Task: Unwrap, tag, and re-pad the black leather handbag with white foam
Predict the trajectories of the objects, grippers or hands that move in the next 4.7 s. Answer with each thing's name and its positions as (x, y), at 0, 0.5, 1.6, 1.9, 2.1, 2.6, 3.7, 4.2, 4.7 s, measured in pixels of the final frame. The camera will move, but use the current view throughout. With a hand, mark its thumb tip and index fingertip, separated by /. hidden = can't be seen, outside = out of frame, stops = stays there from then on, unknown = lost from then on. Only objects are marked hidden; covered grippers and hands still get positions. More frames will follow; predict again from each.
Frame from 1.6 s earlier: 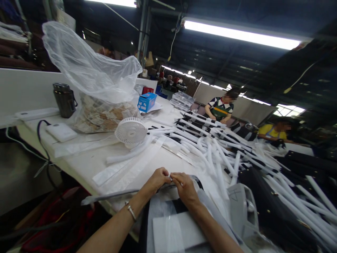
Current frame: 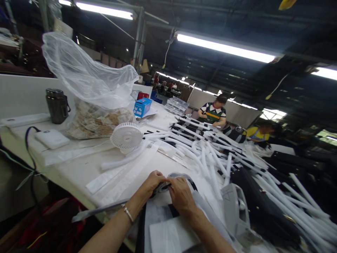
foam-wrapped black handbag: (174, 226) (178, 222) (180, 227) (175, 232) (177, 231) (177, 230) hidden hidden (162, 186)
right hand: (172, 185)/(167, 182) (266, 228)/(264, 228) (259, 239)/(257, 241) (186, 188)/(186, 179) (171, 180)/(173, 170) (171, 181)/(174, 179) (168, 185)/(160, 179) unknown

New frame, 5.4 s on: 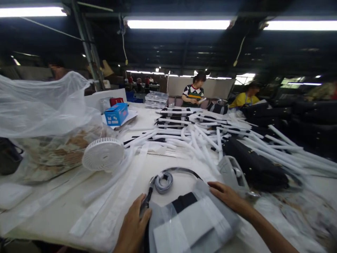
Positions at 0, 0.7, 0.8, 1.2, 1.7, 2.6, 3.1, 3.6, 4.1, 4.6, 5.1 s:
foam-wrapped black handbag: (190, 221) (187, 225) (189, 225) (185, 205) (186, 206) (187, 205) (191, 211) (186, 204) (189, 204) (190, 204) (187, 201)
right hand: (210, 187)/(206, 183) (228, 202)/(221, 194) (226, 204)/(220, 194) (222, 201)/(220, 185) (209, 207)/(206, 192) (197, 231)/(188, 202) (229, 218)/(223, 200) (244, 234)/(238, 221) (232, 235)/(231, 209) (236, 232)/(230, 209) (236, 224)/(232, 205)

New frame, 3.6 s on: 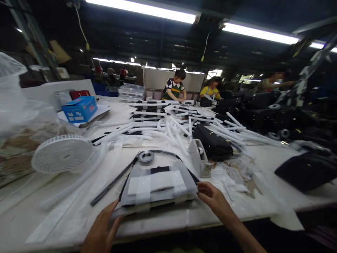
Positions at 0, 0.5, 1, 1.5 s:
left hand: (120, 217)/(118, 200) (122, 210)/(123, 194) (124, 213)/(127, 194) (123, 211)/(123, 189)
right hand: (200, 193)/(197, 186) (193, 197)/(194, 180) (196, 195)/(194, 180) (197, 189)/(195, 177)

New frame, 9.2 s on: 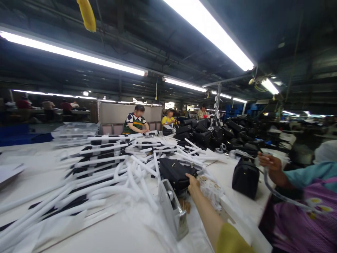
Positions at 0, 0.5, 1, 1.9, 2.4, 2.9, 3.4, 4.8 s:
black leather handbag with gold clasp: hidden (146, 179) outside outside outside outside outside outside

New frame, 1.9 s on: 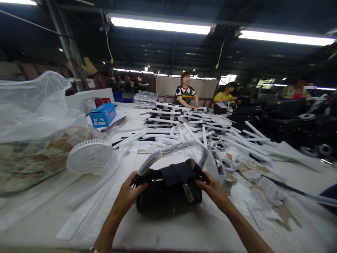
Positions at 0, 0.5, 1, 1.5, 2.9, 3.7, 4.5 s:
left hand: (146, 183)/(145, 175) (144, 198)/(141, 191) (173, 202)/(178, 203) (175, 188)/(179, 183) unknown
right hand: (197, 180)/(195, 171) (203, 201)/(200, 200) (180, 209)/(179, 217) (183, 212)/(185, 221) (187, 199)/(183, 201) (186, 194)/(186, 200) (188, 200)/(186, 204)

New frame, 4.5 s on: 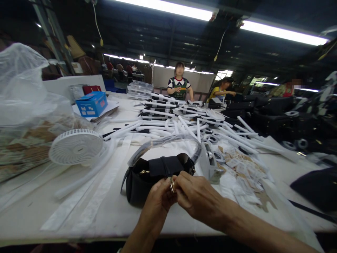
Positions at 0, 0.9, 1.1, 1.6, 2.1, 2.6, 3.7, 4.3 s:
left hand: (173, 178)/(175, 180) (172, 199)/(169, 195) (169, 197)/(168, 197) (168, 196)/(160, 188) (167, 196)/(171, 193) (161, 190)/(166, 193) (162, 195)/(163, 196) (165, 190)/(163, 195)
right hand: (180, 190)/(178, 192) (175, 201)/(173, 201) (174, 205)/(172, 204) (176, 200)/(178, 206) (171, 198)/(172, 202) (160, 212)/(165, 209) (163, 207)/(169, 215) (177, 200)/(178, 214)

